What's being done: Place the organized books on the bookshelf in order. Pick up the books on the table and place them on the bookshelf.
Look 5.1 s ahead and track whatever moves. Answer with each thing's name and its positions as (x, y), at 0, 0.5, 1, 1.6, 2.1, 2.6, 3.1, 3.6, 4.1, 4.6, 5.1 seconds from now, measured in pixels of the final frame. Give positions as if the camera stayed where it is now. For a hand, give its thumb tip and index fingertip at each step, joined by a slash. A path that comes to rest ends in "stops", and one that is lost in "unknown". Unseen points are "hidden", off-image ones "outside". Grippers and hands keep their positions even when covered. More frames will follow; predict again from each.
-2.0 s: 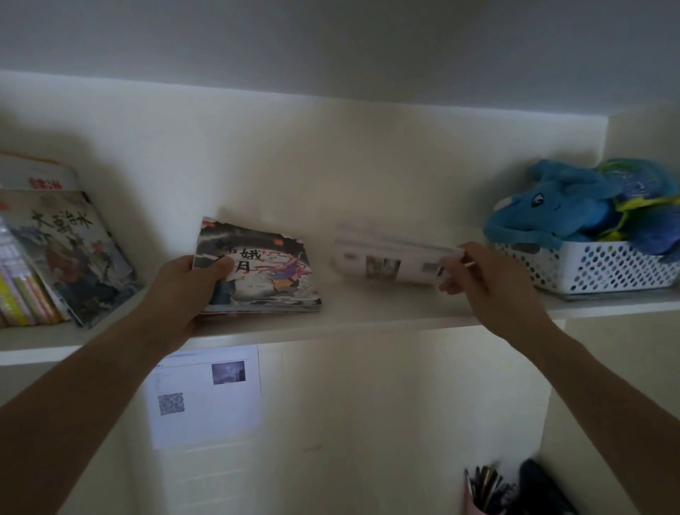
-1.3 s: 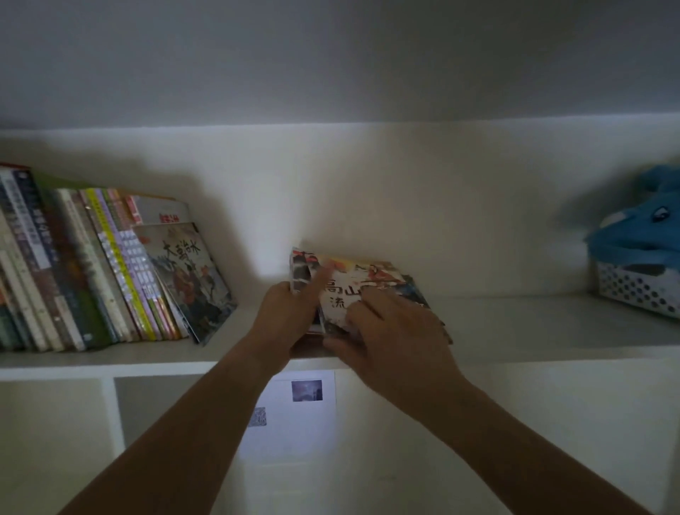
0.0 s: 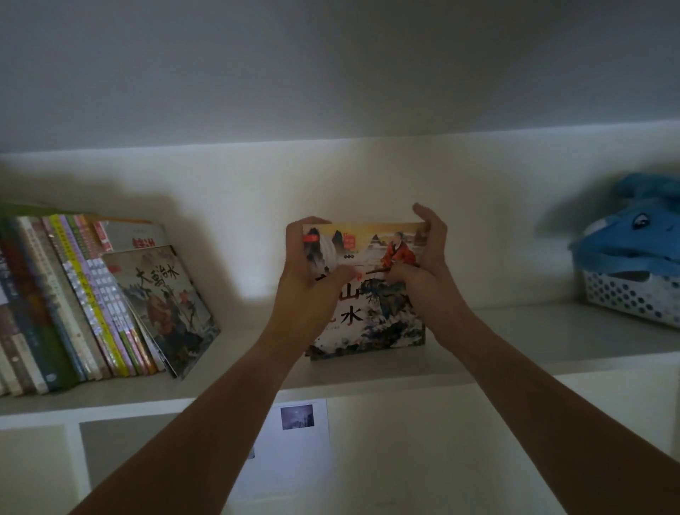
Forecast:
picture booklets with mountain and red-robed figure cover: (365, 289) (368, 300) (430, 347) (557, 509) stops
left hand: (355, 273)/(328, 220) (345, 285)/(304, 232) (387, 322)/(356, 342) (348, 322)/(339, 325) outside outside outside outside outside outside outside
right hand: (395, 274)/(413, 202) (390, 283)/(414, 233) (432, 316)/(434, 318) (480, 332)/(487, 334) outside outside outside outside outside outside outside

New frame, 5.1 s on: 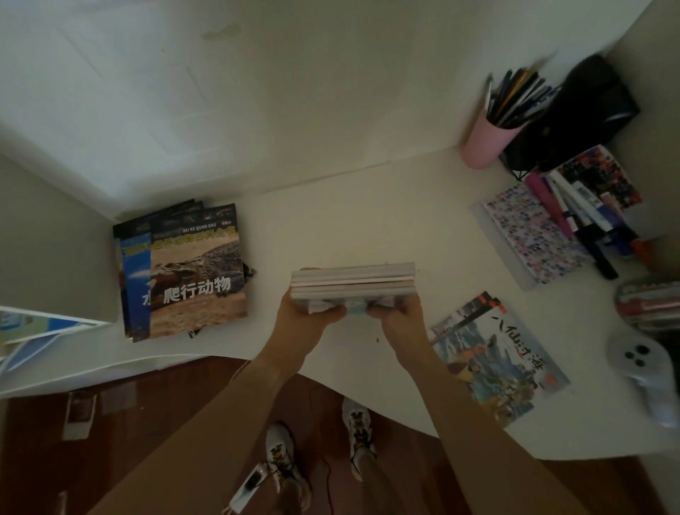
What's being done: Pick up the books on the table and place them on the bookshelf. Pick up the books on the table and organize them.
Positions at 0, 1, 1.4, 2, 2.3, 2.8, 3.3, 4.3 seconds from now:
stack of books with teal cover: (354, 294) (329, 310) stops
picture booklets with blue-gray sea cover: (497, 359) (497, 363) (506, 374) (498, 339) (571, 262) hidden hidden hidden
left hand: (338, 310)/(329, 280) (462, 342)/(442, 319) (483, 350)/(467, 341) (459, 336)/(457, 317) (485, 273)/(487, 224) unknown
right hand: (369, 305)/(376, 275) (524, 366)/(583, 357) (515, 385)/(565, 377) (517, 350)/(519, 339) (643, 278)/(643, 235) unknown

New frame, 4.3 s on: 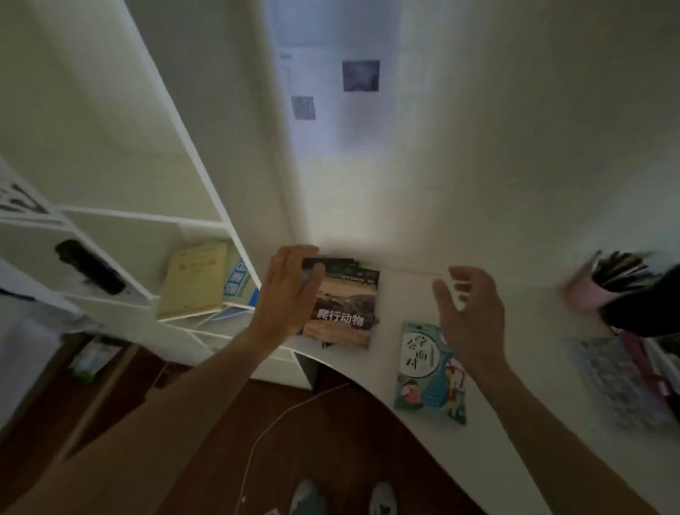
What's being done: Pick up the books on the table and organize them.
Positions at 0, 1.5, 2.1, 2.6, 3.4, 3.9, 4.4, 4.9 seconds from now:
stack of animal encyclopedias with reptile cover: (338, 304) (368, 299) (414, 335) (425, 356) (432, 338) (464, 339) (447, 336) (392, 259)
left hand: (319, 263)/(315, 256) (317, 303)/(308, 306) (377, 322)/(375, 309) (386, 340)/(381, 336) (408, 340)/(403, 319) (423, 351)/(427, 327) (417, 358)/(419, 334) (361, 295)/(362, 251)
right hand: (439, 280)/(453, 271) (406, 317)/(413, 304) (434, 357)/(437, 350) (446, 366)/(452, 358) (448, 345)/(463, 338) (464, 361)/(463, 341) (454, 353)/(462, 332) (416, 274)/(423, 246)

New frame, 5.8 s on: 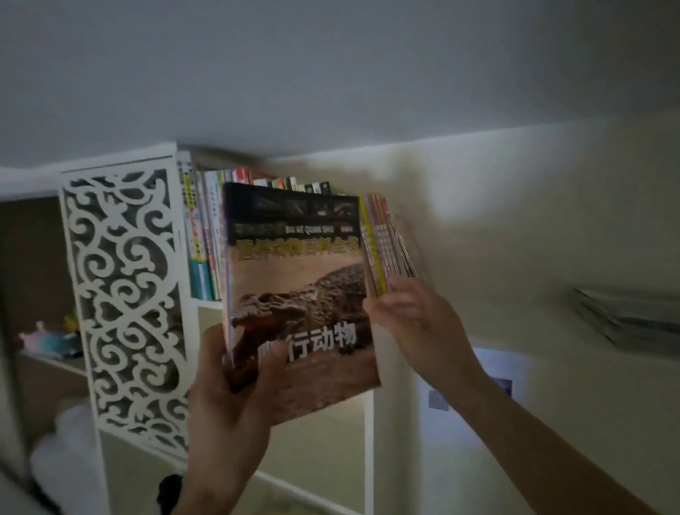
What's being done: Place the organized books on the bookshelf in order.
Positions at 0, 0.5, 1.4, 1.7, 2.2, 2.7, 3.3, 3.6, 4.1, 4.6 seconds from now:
stack of animal encyclopedias with reptile cover: (301, 301) (275, 239) (267, 248) (270, 230) (357, 221) (351, 231) (346, 239) stops
bunch of small colorful books with light blue back cover: (388, 242) (388, 242) (374, 244) (384, 245) (462, 230) (420, 236) (386, 250) (389, 252) (381, 246) (383, 247)
left hand: (279, 344)/(263, 330) (270, 275)/(247, 279) (274, 286)/(243, 280) (277, 276)/(250, 268) (356, 254)/(342, 256) (376, 259)/(337, 235) (353, 248)/(343, 215) (337, 216)/(326, 176) (352, 235)/(329, 208) (338, 241)/(320, 210)
right hand: (366, 299)/(378, 282) (356, 253)/(403, 220) (353, 269)/(399, 206) (359, 266)/(408, 206) (428, 241)/(503, 197) (391, 255)/(456, 203) (357, 264)/(416, 211) (371, 288)/(419, 242) (345, 272)/(409, 223) (349, 266)/(415, 214)

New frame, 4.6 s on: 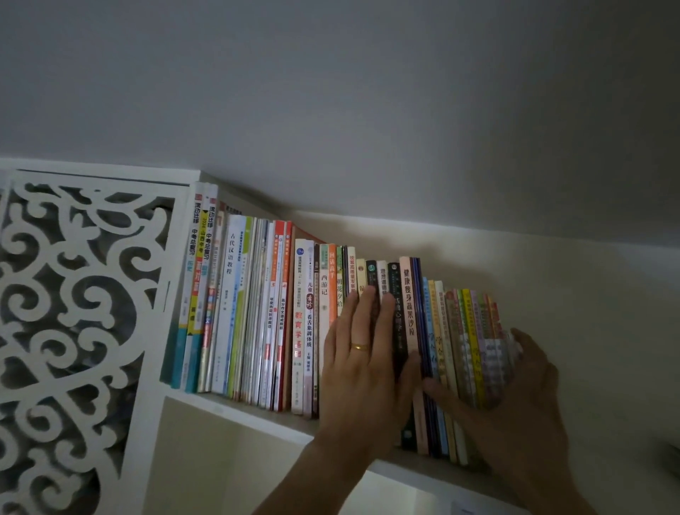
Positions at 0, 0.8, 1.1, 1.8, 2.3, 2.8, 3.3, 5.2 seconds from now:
stack of animal encyclopedias with reptile cover: (420, 350) (420, 350) (420, 350) (420, 350) (420, 350) (436, 344) (449, 366) (449, 366)
bunch of textbooks with green flower cover: (385, 292) (385, 292) (385, 292) (385, 292) (385, 292) (388, 311) (386, 318) (500, 365)
bunch of small colorful books with light blue back cover: (471, 366) (473, 372) (475, 372) (475, 371) (493, 365) (480, 359) (481, 355) (579, 372)
left hand: (410, 346)/(385, 298) (406, 293)/(374, 249) (405, 298)/(374, 250) (445, 341)/(396, 297) (439, 355)/(409, 308) (410, 328)/(380, 304) (413, 347)/(372, 311) (568, 411)/(490, 372)
right hand: (427, 389)/(511, 327) (428, 358)/(488, 290) (439, 354)/(491, 292) (444, 351)/(495, 291) (469, 351)/(533, 293) (440, 384)/(503, 297) (446, 379)/(507, 297) (538, 371)/(629, 306)

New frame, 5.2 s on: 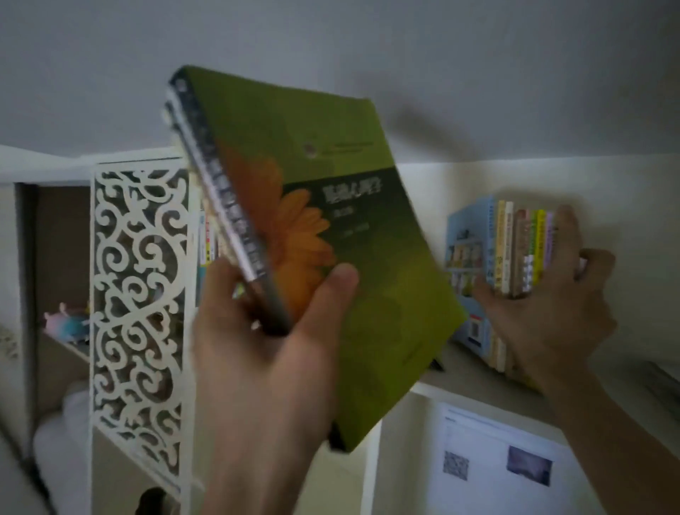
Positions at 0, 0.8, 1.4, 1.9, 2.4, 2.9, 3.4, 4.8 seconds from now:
stack of animal encyclopedias with reptile cover: (370, 275) (370, 275) (363, 291) (365, 231) (321, 239) (331, 284) (320, 255) (320, 255)
bunch of textbooks with green flower cover: (319, 244) (416, 234) (421, 304) (407, 279) (358, 262) (357, 254) stops
bunch of small colorful books with light blue back cover: (508, 281) (617, 296) (530, 285) (470, 279) (411, 289) (410, 292) (425, 303) (408, 286)
left hand: (351, 268)/(301, 246) (443, 266)/(406, 266) (412, 280)/(355, 276) (432, 263)/(375, 239) (377, 258)/(331, 222) (336, 196)/(341, 198) (428, 269)/(411, 218) (373, 333)/(352, 273)
right hand: (472, 283)/(562, 215) (575, 288)/outside (487, 276)/(623, 229) (434, 279)/(505, 247) (399, 261)/(448, 250) (390, 284)/(441, 267) (441, 278)/(453, 291) (426, 321)/(436, 321)

